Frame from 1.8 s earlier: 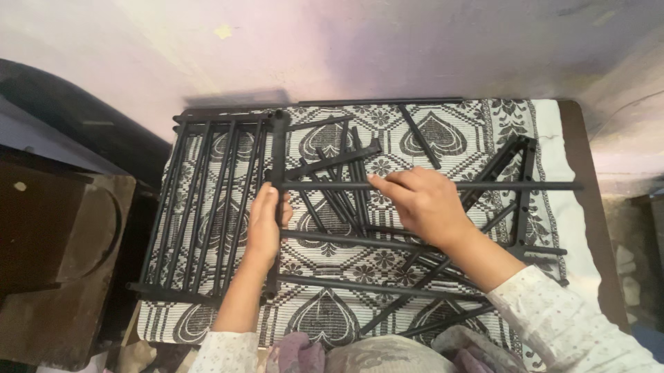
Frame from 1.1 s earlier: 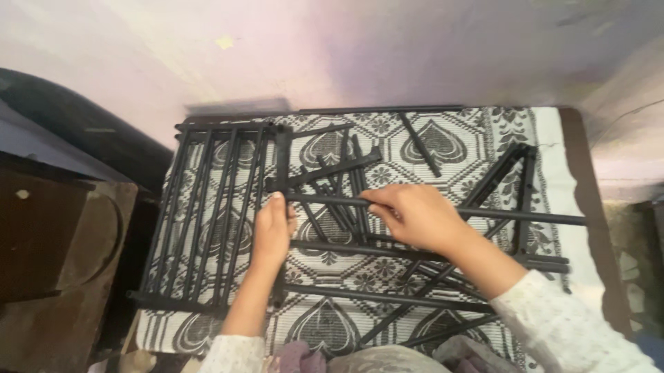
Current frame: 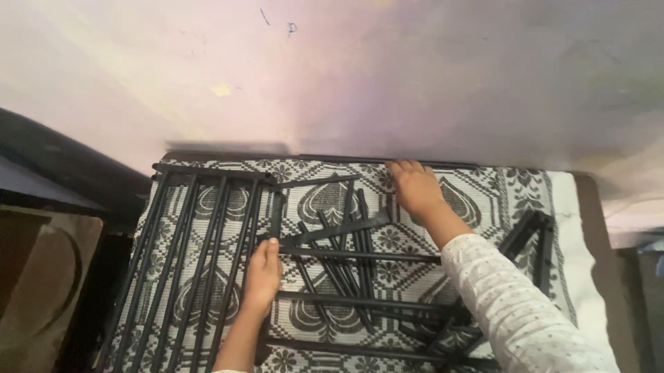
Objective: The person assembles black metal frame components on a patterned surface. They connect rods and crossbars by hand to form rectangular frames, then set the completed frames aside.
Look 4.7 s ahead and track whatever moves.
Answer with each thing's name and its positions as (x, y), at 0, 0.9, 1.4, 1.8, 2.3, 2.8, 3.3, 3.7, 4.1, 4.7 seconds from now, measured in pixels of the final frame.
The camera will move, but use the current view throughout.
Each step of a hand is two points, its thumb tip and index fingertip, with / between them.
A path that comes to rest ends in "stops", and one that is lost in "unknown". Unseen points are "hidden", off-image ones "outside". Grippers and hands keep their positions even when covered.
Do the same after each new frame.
black rack frame with rods: (348, 300) (373, 295) (373, 295) (373, 295) (372, 296) (381, 325) (382, 364) stops
long black rod: (399, 257) (411, 257) (411, 257) (411, 257) (403, 257) (415, 279) (451, 301) (452, 311) stops
long black rod: (388, 161) (395, 170) (393, 190) (375, 231) (465, 177) (479, 240) (442, 244) (445, 242) (451, 246) (453, 249)
left hand: (273, 241)/(281, 258) (310, 170)/(298, 158) (297, 176)/(283, 174) (284, 228)/(275, 219) (294, 236)/(280, 233) (291, 231)/(290, 228) (288, 237)/(293, 237) (291, 242)/(297, 239) (294, 240)/(300, 238) (298, 240)/(303, 236)
right hand: (401, 185)/(390, 161) (483, 185)/(495, 173) (498, 194)/(500, 192) (415, 246)/(419, 241) (516, 242)/(508, 224) (488, 250)/(480, 231) (437, 247)/(426, 231) (440, 246)/(427, 229) (446, 248)/(433, 233) (446, 252)/(438, 236)

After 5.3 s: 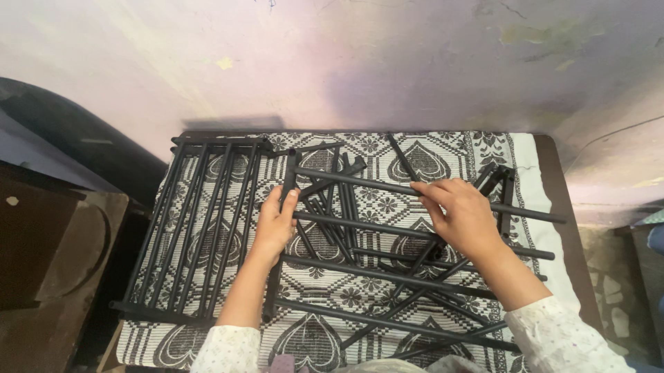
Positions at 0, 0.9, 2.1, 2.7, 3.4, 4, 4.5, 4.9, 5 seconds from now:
black rack frame with rods: (358, 269) (349, 252) (331, 261) (351, 261) (343, 261) (370, 256) (363, 254) stops
long black rod: (422, 234) (386, 209) (352, 235) (368, 239) (354, 245) (369, 241) (364, 243) stops
long black rod: (427, 193) (385, 163) (337, 202) (345, 212) (344, 216) (362, 212) (360, 208) stops
black flat crossbar with sockets: (505, 218) (505, 218) (505, 218) (514, 224) (551, 191) (491, 223) (480, 224) (479, 214) (477, 211)
left hand: (295, 193)/(298, 193) (252, 202)/(267, 210) (249, 226)/(257, 237) (298, 235)/(276, 213) (398, 226)/(392, 201) (425, 206)/(422, 199) (425, 201)/(422, 194) stops
right hand: (423, 199)/(414, 186) (494, 166)/(510, 141) (521, 203)/(513, 203) (495, 237)/(508, 235) (513, 216)/(517, 217) (482, 241)/(474, 243) (487, 244)/(478, 236) (479, 234)/(477, 214) (480, 233)/(477, 210)

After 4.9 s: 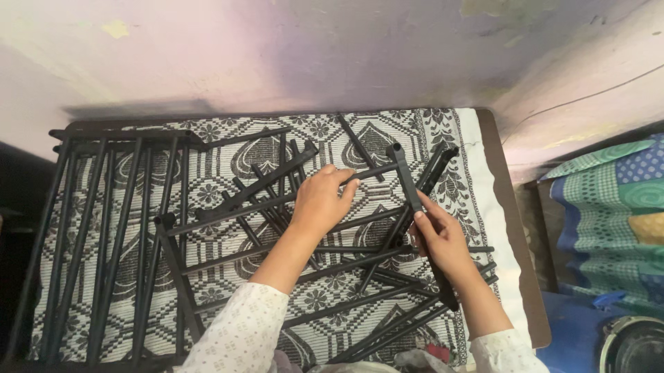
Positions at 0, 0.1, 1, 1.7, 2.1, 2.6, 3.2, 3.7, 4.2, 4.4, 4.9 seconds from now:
long black rod: (293, 240) (292, 240) (279, 248) (289, 249) stops
long black rod: (284, 199) (283, 199) (265, 208) (277, 205) (274, 207) (273, 201) (272, 205) stops
black flat crossbar with sockets: (421, 222) (420, 222) (418, 224) (408, 224) stops
left hand: (356, 183)/(352, 173) (355, 182)/(352, 172) (373, 176)/(373, 168) (370, 179)/(371, 172) (370, 186)/(371, 163) (372, 230)/(369, 225) (367, 224)/(366, 213) (368, 224)/(369, 207) (368, 227)/(372, 210) stops
right hand: (417, 215)/(414, 192) (417, 215)/(414, 188) (407, 202)/(408, 171) (403, 200)/(392, 185) (401, 201)/(388, 191) (403, 195)/(390, 187) (395, 217)/(393, 194) (397, 211)/(389, 203) stops

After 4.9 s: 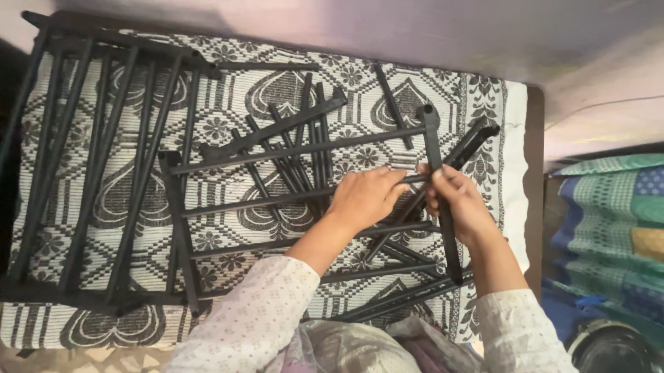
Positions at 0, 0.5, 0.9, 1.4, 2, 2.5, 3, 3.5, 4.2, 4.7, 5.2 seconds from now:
long black rod: (299, 149) (299, 150) (297, 150) (298, 155) (299, 153) (303, 153) (298, 154) (303, 153) (298, 154) (296, 156) (285, 147)
black flat crossbar with sockets: (441, 194) (441, 193) (440, 190) (437, 189) (443, 187) (445, 187) (442, 189) (441, 187) (439, 186) (436, 188) (423, 171)
left hand: (406, 186)/(403, 175) (406, 186)/(402, 178) (408, 186)/(403, 175) (406, 189)/(403, 184) (408, 187)/(406, 178) (413, 194)/(407, 188) (406, 185)/(402, 177) (410, 193)/(404, 189) (405, 186)/(403, 181) (405, 188)/(399, 186) (384, 177)/(386, 158)
right hand: (437, 173)/(421, 170) (446, 164)/(423, 156) (446, 163)/(421, 156) (446, 162)/(418, 157) (450, 157)/(419, 155) (451, 156)/(420, 156) (448, 160)/(418, 159) (448, 157)/(421, 154) (445, 157)/(416, 156) (443, 162)/(415, 159) (435, 202)/(419, 192)

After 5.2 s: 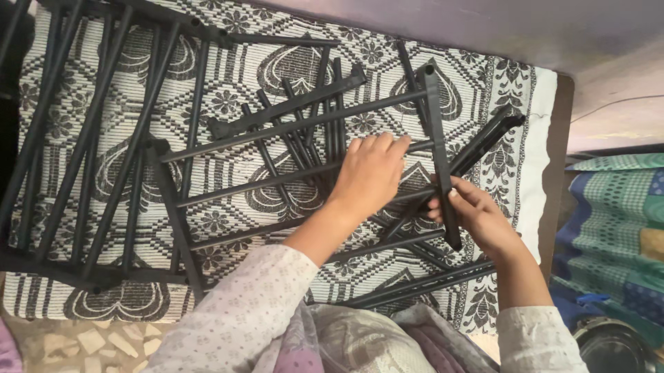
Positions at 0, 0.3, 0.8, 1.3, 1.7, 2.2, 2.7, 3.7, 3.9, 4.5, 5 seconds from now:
black rack frame with rods: (309, 195) (303, 192) (301, 191) (302, 190) (301, 190) (298, 187) (293, 187) (299, 175) (299, 177) (292, 181) (290, 173)
long black rod: (305, 173) (297, 170) (297, 168) (297, 167) (296, 167) (294, 165) (290, 163) (293, 153) (294, 153) (284, 158) (288, 152)
long black rod: (296, 124) (285, 124) (285, 121) (284, 119) (283, 120) (281, 117) (279, 117) (285, 106) (285, 108) (274, 110) (272, 110)
black flat crossbar with sockets: (440, 157) (430, 153) (431, 150) (431, 147) (430, 146) (426, 145) (423, 148) (428, 143) (427, 144) (417, 146) (407, 151)
left hand: (400, 162)/(404, 142) (413, 197)/(408, 190) (415, 194)/(415, 183) (414, 193)/(412, 185) (413, 192)/(414, 180) (411, 191)/(409, 178) (410, 191)/(408, 180) (422, 230)/(415, 226) (421, 229)/(416, 226) (409, 217)/(404, 208) (158, 185)/(134, 179)
right hand: (451, 191)/(433, 179) (445, 187)/(428, 174) (441, 181)/(427, 172) (428, 188)/(425, 172) (426, 187)/(427, 169) (431, 183)/(424, 166) (434, 180)/(421, 169) (441, 180)/(429, 160) (440, 180)/(427, 161) (427, 180)/(426, 151) (415, 153)/(404, 149)

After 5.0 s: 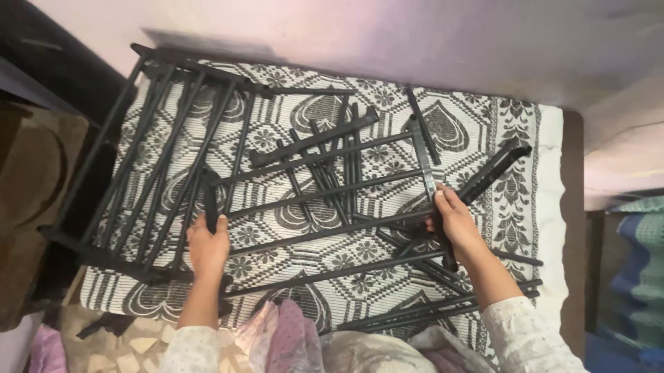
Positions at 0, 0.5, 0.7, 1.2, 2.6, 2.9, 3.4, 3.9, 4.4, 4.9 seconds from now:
black rack frame with rods: (327, 210) (359, 209) (369, 206) (385, 203) (388, 213) (376, 222) (381, 213) (392, 195) (399, 178) (413, 157)
long black rod: (326, 193) (360, 187) (372, 183) (389, 179) (391, 197) (377, 206) (383, 195) (396, 172) (404, 150) (418, 130)
long black rod: (314, 159) (359, 138) (377, 128) (397, 122) (397, 153) (385, 161) (390, 148) (401, 119) (407, 92) (429, 73)
black flat crossbar with sockets: (432, 192) (500, 202) (521, 200) (543, 208) (541, 224) (519, 238) (533, 223) (537, 188) (546, 173) (555, 171)
left hand: (223, 218)/(205, 214) (211, 183)/(224, 184) (198, 161)/(238, 174) (208, 137)/(254, 162) (220, 116)/(256, 145) (229, 126)/(255, 154) (219, 117)/(255, 151) (233, 136)/(290, 149) (219, 113)/(269, 131) (250, 150)/(271, 135)
right hand: (438, 193)/(429, 190) (512, 175)/(486, 181) (538, 158)/(503, 177) (572, 156)/(510, 179) (623, 150)/(524, 161) (580, 177)/(496, 180) (600, 163)/(512, 158) (539, 198)/(512, 206) (556, 182)/(515, 188) (567, 179)/(525, 169)

